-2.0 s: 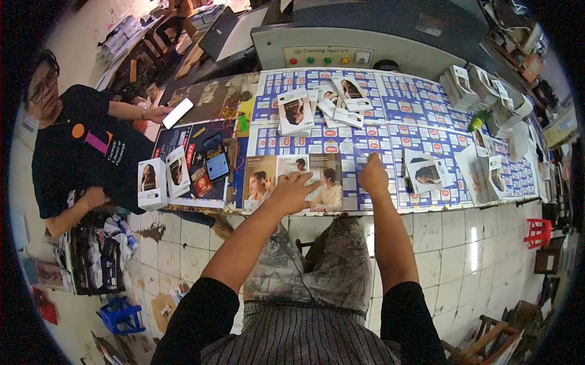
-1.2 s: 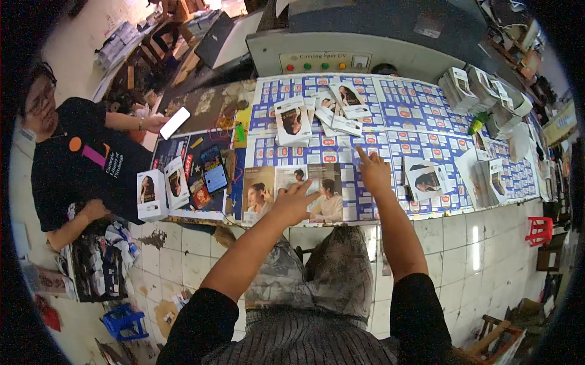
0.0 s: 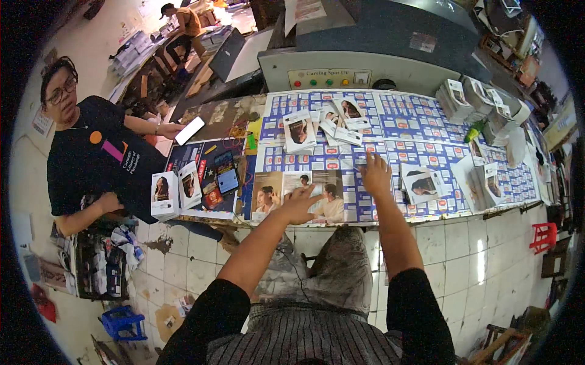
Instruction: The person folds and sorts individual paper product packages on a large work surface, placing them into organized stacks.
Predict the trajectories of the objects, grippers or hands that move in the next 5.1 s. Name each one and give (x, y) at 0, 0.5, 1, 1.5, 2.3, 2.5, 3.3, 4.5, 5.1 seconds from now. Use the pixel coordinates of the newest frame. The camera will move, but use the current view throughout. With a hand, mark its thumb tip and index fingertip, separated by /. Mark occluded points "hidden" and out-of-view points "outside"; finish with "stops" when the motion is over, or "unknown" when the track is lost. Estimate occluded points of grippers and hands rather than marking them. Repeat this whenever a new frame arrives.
printed tri-fold paper package: (297, 196) (298, 200) (311, 232) (327, 232) (317, 272) (314, 278) (312, 291) (303, 257) (307, 282)
left hand: (315, 219)/(321, 195) (307, 218)/(313, 206) (291, 204)/(297, 200) (306, 213)/(310, 208) (294, 231)/(297, 226) (288, 238)/(290, 234) (302, 271)/(301, 264) (279, 248)/(278, 239) (291, 260)/(290, 253)
right hand: (362, 169)/(368, 153) (380, 211)/(395, 199) (356, 206)/(372, 179) (361, 216)/(364, 212) (352, 262)/(356, 248) (350, 270)/(354, 256) (356, 278)/(361, 265) (369, 218)/(373, 199) (336, 267)/(341, 261)

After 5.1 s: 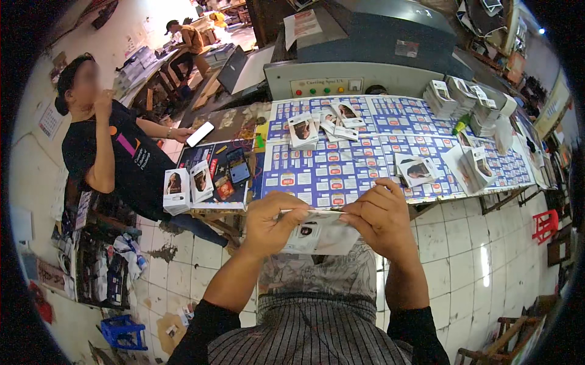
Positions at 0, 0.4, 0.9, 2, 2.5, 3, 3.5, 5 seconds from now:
printed tri-fold paper package: (320, 232) (335, 213) (338, 207) (335, 240) (329, 237) (352, 228) (353, 231) (342, 237)
left hand: (305, 210)/(303, 205) (311, 213)/(312, 194) (298, 201)/(301, 189) (327, 226)/(330, 219) (307, 219)/(305, 222) (325, 219)/(328, 211) (321, 223)/(327, 216) (316, 219)/(319, 217)
right hand: (344, 217)/(348, 208) (367, 212)/(370, 213) (362, 219)/(360, 215) (340, 227)/(343, 219) (377, 220)/(379, 213) (395, 211)/(393, 198) (410, 210)/(407, 207) (384, 228)/(385, 222)

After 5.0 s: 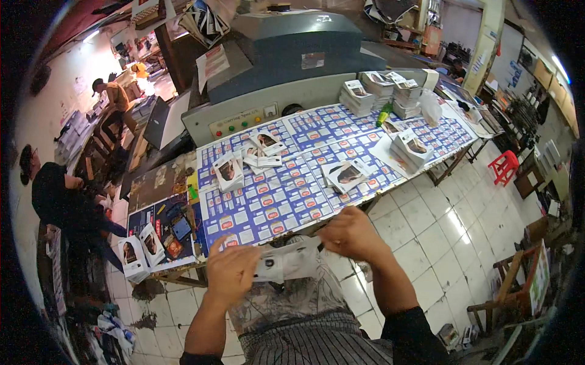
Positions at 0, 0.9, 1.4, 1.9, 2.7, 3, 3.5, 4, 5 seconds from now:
printed tri-fold paper package: (285, 262) (257, 206) (257, 218) (254, 222) (255, 220) (266, 217) (267, 221) (266, 219) (257, 206)
left hand: (255, 253)/(257, 251) (267, 226)/(258, 205) (265, 238)/(258, 220) (252, 231)/(249, 215) (253, 227)/(248, 212) (257, 230)/(254, 219) (257, 234)/(256, 218) (111, 131)/(116, 134) (249, 225)/(256, 216)
right hand: (326, 241)/(325, 235) (292, 198)/(290, 195) (273, 204)/(277, 195) (265, 228)/(264, 207) (273, 233)/(270, 209) (305, 216)/(317, 206) (310, 221)/(311, 215) (304, 219)/(306, 213) (304, 190)/(290, 193)

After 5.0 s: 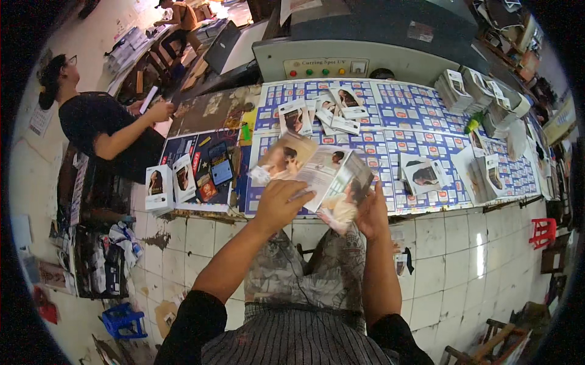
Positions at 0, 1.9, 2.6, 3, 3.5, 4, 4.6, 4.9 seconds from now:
printed tri-fold paper package: (315, 178) (326, 187) (312, 216) (316, 182) (310, 191) (309, 189) stops
left hand: (300, 199)/(312, 191) (311, 215)/(312, 192) (293, 198)/(303, 184) (304, 180)/(302, 156) (299, 206)/(306, 196) (310, 207)/(308, 190) stops
right hand: (374, 178)/(356, 173) (337, 196)/(348, 179) (331, 214)/(331, 194) (341, 186)/(347, 175) (319, 218)/(319, 195) (320, 213)/(324, 185) (313, 204)/(318, 177) (313, 208)/(315, 179)

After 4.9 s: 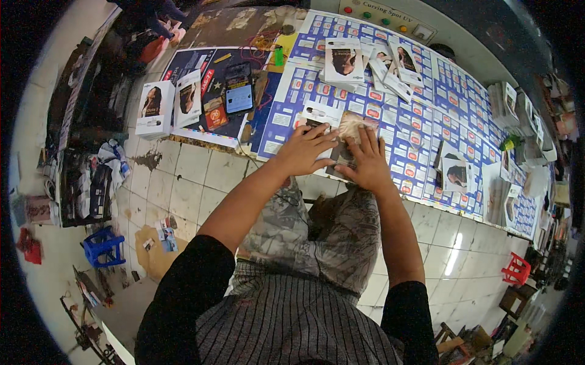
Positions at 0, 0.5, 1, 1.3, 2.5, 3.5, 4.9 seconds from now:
printed tri-fold paper package: (337, 140) (338, 139) (337, 140) (338, 141) (328, 141) (324, 142) (322, 139)
small translucent creasing block: hidden hidden hidden hidden (395, 132) (369, 126) (371, 176)
left hand: (331, 161)/(334, 139) (332, 160)/(335, 139) (331, 160)/(333, 141) (331, 163)/(334, 140) (324, 162)/(332, 136) (319, 163)/(323, 135) (316, 162)/(322, 133)

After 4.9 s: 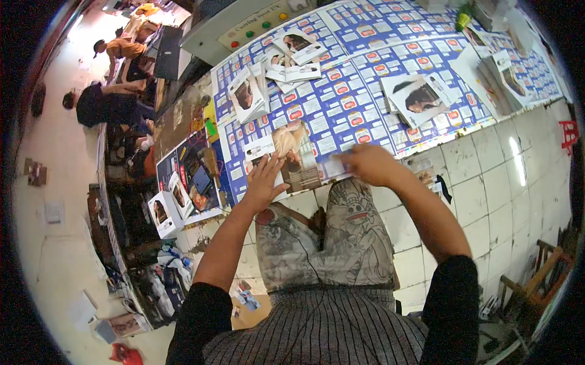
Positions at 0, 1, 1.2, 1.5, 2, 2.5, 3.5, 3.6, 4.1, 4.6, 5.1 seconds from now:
printed tri-fold paper package: (282, 162) (290, 162) (292, 161) (288, 163) (287, 165) (290, 164) (289, 164) (290, 164) (290, 161) (280, 167) (288, 152)
small translucent creasing block: (334, 167) (285, 119) (282, 116) (289, 134) (292, 127) (301, 160) (308, 145) (294, 157) (303, 110) hidden hidden
left hand: (288, 184)/(279, 158) (299, 182)/(292, 156) (302, 183)/(294, 156) (298, 180)/(280, 146) (280, 126)/(278, 113) (292, 152)/(290, 132) (304, 189)/(300, 174) (310, 197)/(305, 182) (309, 195)/(306, 180) (269, 185)/(269, 174) (230, 168)/(251, 163)
right hand: (352, 167)/(335, 156) (298, 125)/(282, 112) (295, 120)/(279, 107) (301, 134)/(285, 124) (301, 135)/(292, 123) (308, 172)/(299, 152) (316, 150)/(304, 135) (304, 161)/(293, 150) (309, 113)/(299, 98) (310, 163)/(296, 136) (327, 150)/(325, 151)

